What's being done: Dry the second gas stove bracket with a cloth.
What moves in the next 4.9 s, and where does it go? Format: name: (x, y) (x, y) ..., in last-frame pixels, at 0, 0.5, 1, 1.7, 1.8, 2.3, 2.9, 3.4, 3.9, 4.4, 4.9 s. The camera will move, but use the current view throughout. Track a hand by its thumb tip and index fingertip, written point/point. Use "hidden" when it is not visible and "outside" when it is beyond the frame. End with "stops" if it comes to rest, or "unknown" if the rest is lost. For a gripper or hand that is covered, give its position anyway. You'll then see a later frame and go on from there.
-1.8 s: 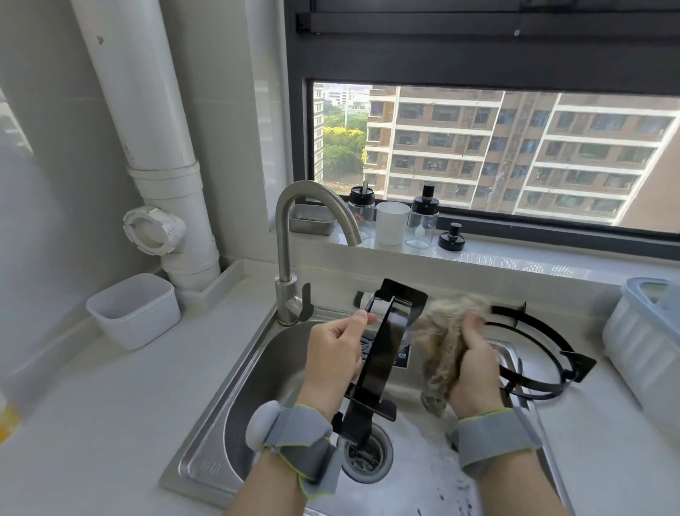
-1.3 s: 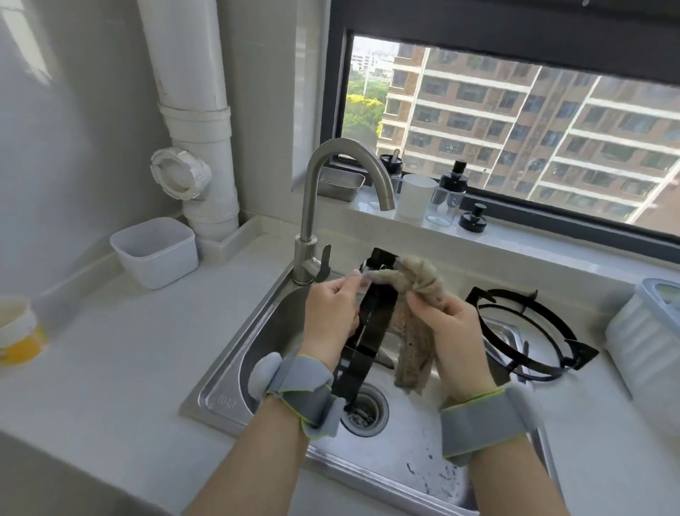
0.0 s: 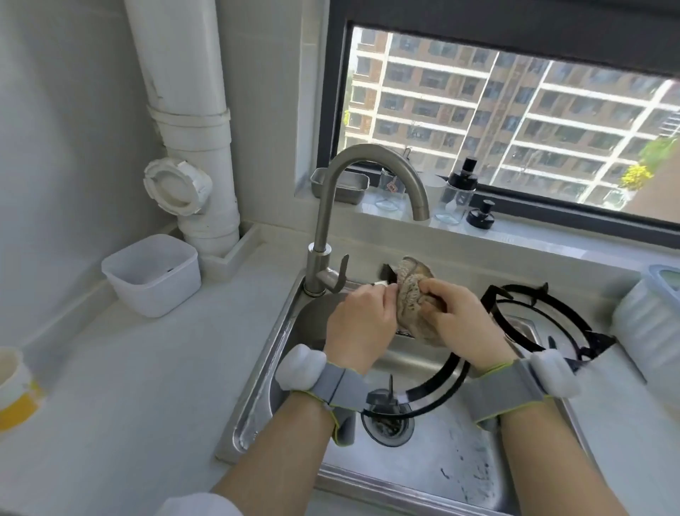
black round gas stove bracket: (402, 351) (376, 325) (353, 299) (401, 318) (396, 324) (390, 316) (375, 304) (397, 334) (392, 332) (373, 304) (380, 301)
beige cloth: (415, 300) (435, 316) (447, 337) (451, 290) (438, 292) (468, 312) (471, 331) (442, 316) (429, 304) (481, 298) (459, 308)
left hand: (395, 277)/(390, 303) (383, 264)/(350, 308) (344, 259)/(332, 307) (326, 252)/(333, 276) (378, 262)/(378, 284) (381, 257)/(367, 303) (360, 265)/(339, 301) (323, 238)/(319, 254) (411, 276)/(370, 311) (357, 253)/(328, 291) (354, 255)/(331, 292)
right hand: (422, 300)/(408, 282) (443, 308)/(437, 303) (455, 318)/(440, 300) (445, 300)/(438, 283) (428, 301)/(425, 286) (466, 326)/(460, 327) (470, 338)/(459, 329) (453, 305)/(437, 301) (437, 305)/(421, 313) (489, 308)/(491, 287) (460, 321)/(452, 321)

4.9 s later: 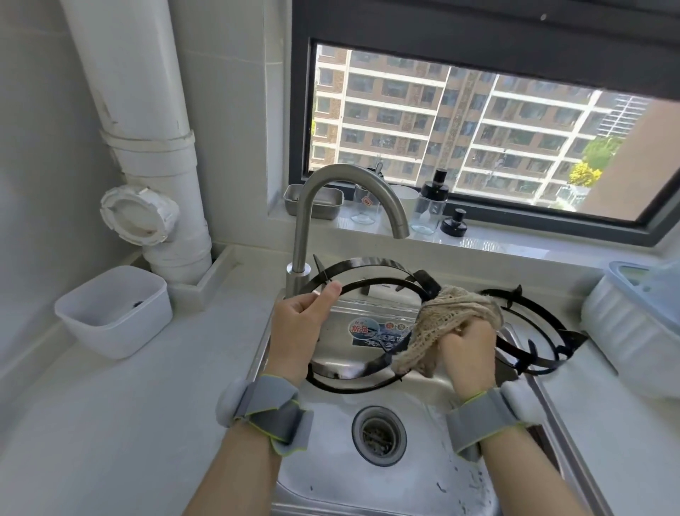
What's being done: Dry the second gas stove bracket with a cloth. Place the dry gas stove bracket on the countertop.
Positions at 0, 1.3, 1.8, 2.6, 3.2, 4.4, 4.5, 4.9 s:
black round gas stove bracket: (367, 325) (319, 315) (254, 316) (251, 313) (317, 326) (621, 434) outside outside
beige cloth: (444, 322) (447, 374) (385, 322) (335, 197) (335, 197) hidden hidden hidden
left hand: (337, 280)/(316, 321) (290, 263)/(273, 318) (237, 264)/(224, 327) (219, 259)/(200, 321) (219, 276)/(254, 317) (602, 395)/(613, 411) (679, 425)/outside outside
right hand: (447, 336)/(440, 338) (441, 364)/(434, 359) (367, 292)/(350, 261) (388, 181)/(384, 193) (347, 325)/(338, 308) outside outside outside

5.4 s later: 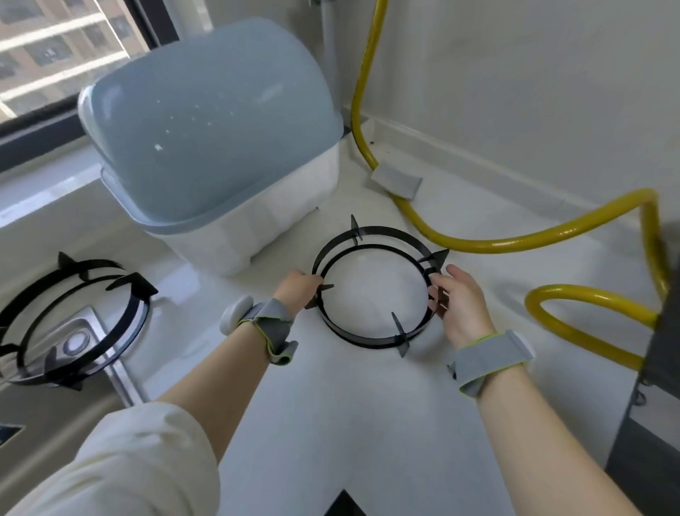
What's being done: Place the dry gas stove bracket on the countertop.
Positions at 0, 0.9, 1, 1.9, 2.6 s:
black round gas stove bracket: (70, 321) (70, 321) (70, 321) (142, 360) (252, 393)
left hand: (317, 284)/(315, 292) outside (8, 382)/(14, 389) (94, 418)/(81, 393) (200, 450)/(208, 435)
right hand: (432, 277)/(445, 266) (133, 322)/(145, 325) (128, 325)/(140, 338) (202, 376)/(194, 385) (308, 424)/(301, 431)

